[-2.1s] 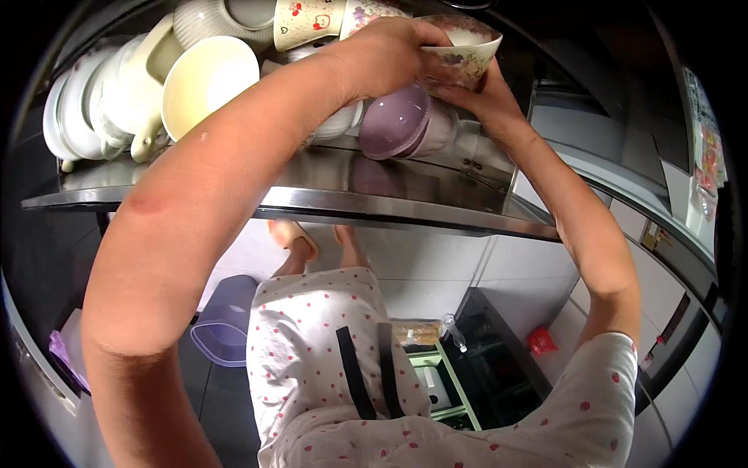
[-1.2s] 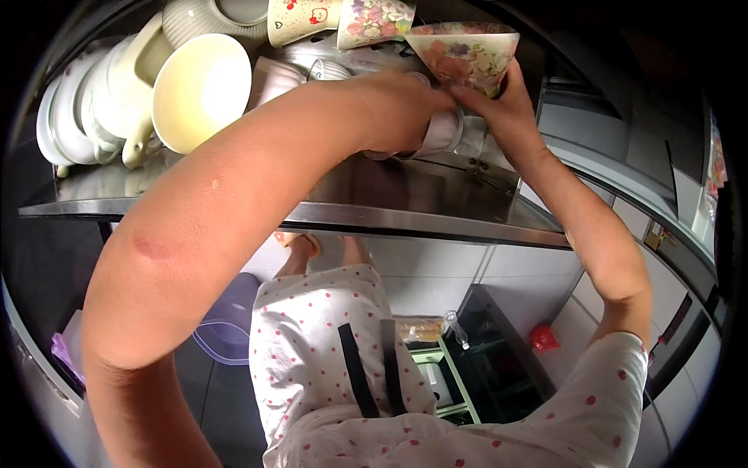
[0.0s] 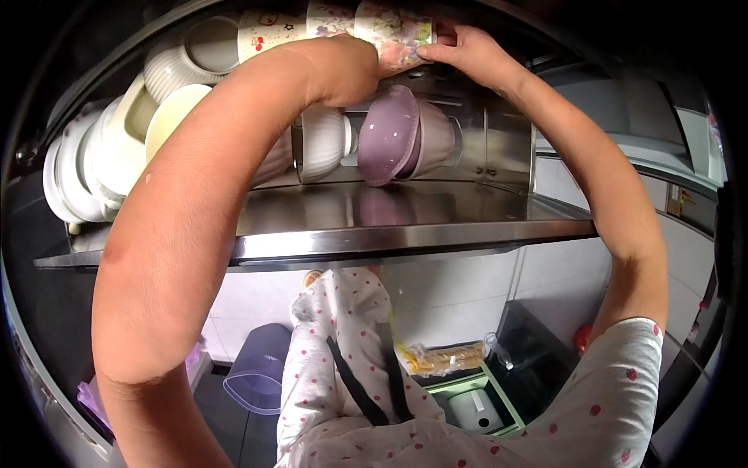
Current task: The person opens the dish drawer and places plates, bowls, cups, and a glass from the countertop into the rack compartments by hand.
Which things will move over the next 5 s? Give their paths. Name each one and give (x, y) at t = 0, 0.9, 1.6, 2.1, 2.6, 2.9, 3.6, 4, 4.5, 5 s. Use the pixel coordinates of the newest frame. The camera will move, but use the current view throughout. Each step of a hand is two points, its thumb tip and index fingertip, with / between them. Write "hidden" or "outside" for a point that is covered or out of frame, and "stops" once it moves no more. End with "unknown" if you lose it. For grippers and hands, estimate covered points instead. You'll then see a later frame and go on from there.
floral patterned bowl: (395, 36) (358, 56) hidden hidden hidden (398, 22) (419, 48) (387, 54) stops
cream bowl with red cartoon print: (175, 115) (209, 118) (376, 74) (474, 81) (471, 64) (459, 58) (456, 62) (439, 58) stops
stack of purple and pink bowls: (403, 137) (403, 137) (403, 137) (403, 137) (403, 137) (403, 137) (403, 137) (403, 134) (373, 114) (359, 109)
left hand: (366, 82)/(361, 77) (241, 163)/(234, 140) (374, 99)/(380, 86) (475, 64)/(477, 63) (466, 72)/(454, 58) (467, 74)/(454, 49) (436, 70)/(416, 57) (385, 115)/(395, 109) (359, 140)/(368, 140) (359, 135)/(355, 134)
right hand: (420, 57)/(421, 29) (244, 123)/(250, 132) (410, 72)/(404, 84) (484, 113)/(486, 72) (493, 92)/(497, 61) (485, 76)/(492, 62) (484, 83)/(485, 61) (416, 145)/(409, 109) (391, 147)/(398, 105) (373, 149)/(399, 104)

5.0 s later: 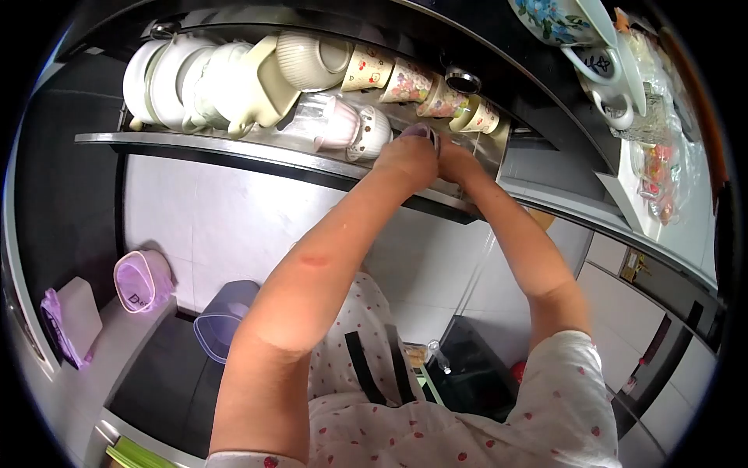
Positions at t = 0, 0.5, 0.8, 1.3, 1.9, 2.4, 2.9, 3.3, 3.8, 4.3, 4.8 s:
stack of purple and pink bowls: (423, 138) (440, 154) (440, 154) (440, 154) (440, 154) (440, 154) (440, 154) (440, 154) (440, 154) (431, 138) (432, 139)
large mug with blue floral print: (561, 18) (561, 18) (561, 18) (557, 3) (548, 11) (492, 151) (489, 149) (477, 151) (471, 150) (469, 158) (472, 168)
left hand: (430, 161)/(423, 157) (419, 126)/(418, 117) (456, 132)/(455, 125) (598, 15)/outside (581, 21)/outside (500, 182)/(510, 68) (483, 163)/(476, 133) (464, 153)/(455, 145) (449, 156)/(446, 153) (446, 153)/(442, 155) (442, 157)/(437, 156)
right hand: (420, 167)/(444, 142) (406, 139)/(416, 128) (438, 138)/(435, 124) (602, 97)/(605, 96) (600, 101)/(603, 93) (507, 255)/(529, 205) (511, 184)/(500, 194) (498, 167)/(499, 179) (480, 165)/(481, 175) (483, 159)/(490, 173) (473, 150)/(484, 147)

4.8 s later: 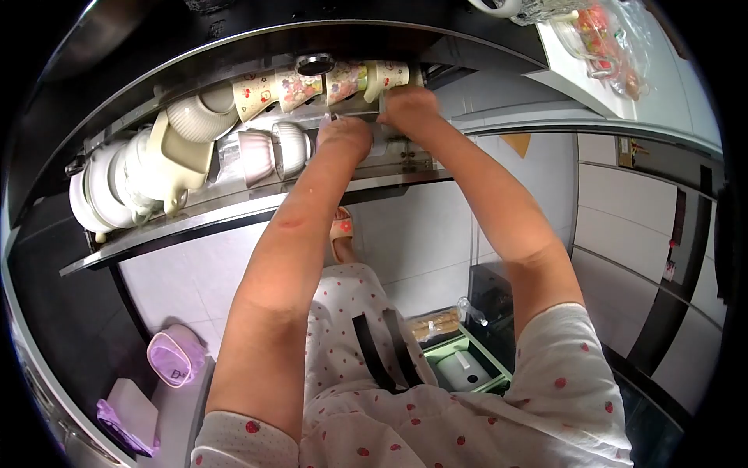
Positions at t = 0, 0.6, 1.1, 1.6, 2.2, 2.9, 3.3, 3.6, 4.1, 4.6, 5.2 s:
stack of purple and pink bowls: (328, 129) (327, 127) (344, 139) stops
white mug with blue leaf motif: hidden hidden hidden outside (375, 110) (218, 137) (205, 141) (203, 168) hidden hidden (227, 160)
left hand: (354, 137)/(353, 137) (353, 140)/(352, 139) (428, 80)/(437, 77) outside (395, 189)/(417, 203) (227, 151)/(252, 150) (204, 152)/(203, 159) (178, 163)/(175, 158) (177, 168)/(180, 170) (189, 171)/(192, 172) (211, 168)/(218, 159)
right hand: (381, 115)/(394, 105) (385, 135)/(381, 126) (512, 68)/(515, 59) (519, 3)/outside (442, 207)/(435, 193) (240, 163)/(249, 146) (219, 153)/(222, 139) (168, 156)/(185, 143) (171, 159)/(186, 150) (190, 152)/(192, 143) (244, 153)/(235, 139)

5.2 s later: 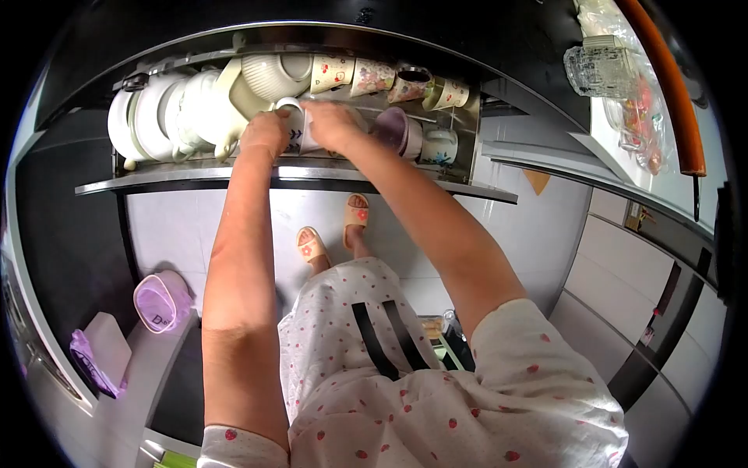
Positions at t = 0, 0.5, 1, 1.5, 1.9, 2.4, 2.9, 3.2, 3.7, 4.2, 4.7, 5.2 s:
tall clear textured glass: (598, 71) (598, 71) (598, 71) (613, 78) (548, 145) (396, 116) (362, 97) (354, 92) (348, 89) (346, 96) (357, 98) (344, 91)
left hand: (278, 127)/(285, 120) (351, 107)/(352, 102) (604, 121)/(597, 54) (627, 118)/(615, 57) (583, 189)/(548, 124) (418, 136)/(379, 111) (359, 94)/(335, 96) (340, 92)/(334, 101) (329, 100)/(349, 101) (312, 100)/(330, 106) (357, 89)/(326, 88) (366, 96)/(335, 93)
right hand: (315, 123)/(307, 107) (367, 118)/(359, 100) (597, 131)/(623, 130) (600, 104)/(618, 97) (551, 189)/(585, 155) (415, 160)/(423, 104) (371, 120)/(384, 92) (356, 112)/(376, 84) (342, 101)/(363, 61) (343, 98)/(364, 71) (379, 92)/(367, 91) (345, 126)/(353, 78)

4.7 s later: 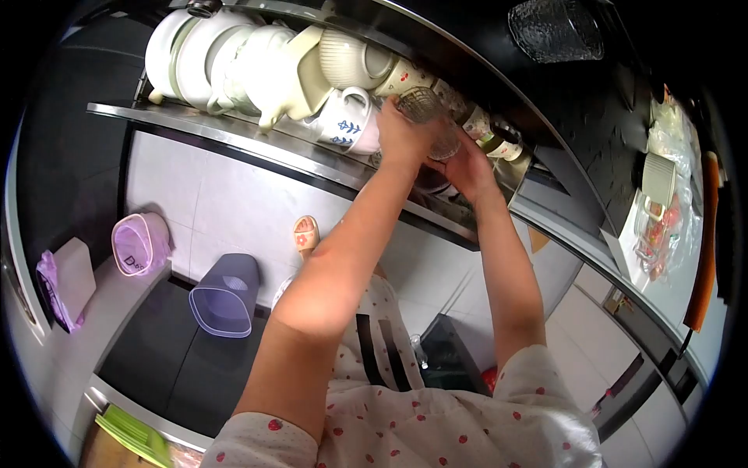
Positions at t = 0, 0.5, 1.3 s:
tall clear textured glass: (428, 122) (423, 113) (456, 137)
left hand: (441, 119)/(406, 101) (448, 129)/(412, 110) (459, 157)/(443, 106)
right hand: (457, 129)/(441, 119) (409, 147)/(437, 103) (433, 158)/(465, 118)

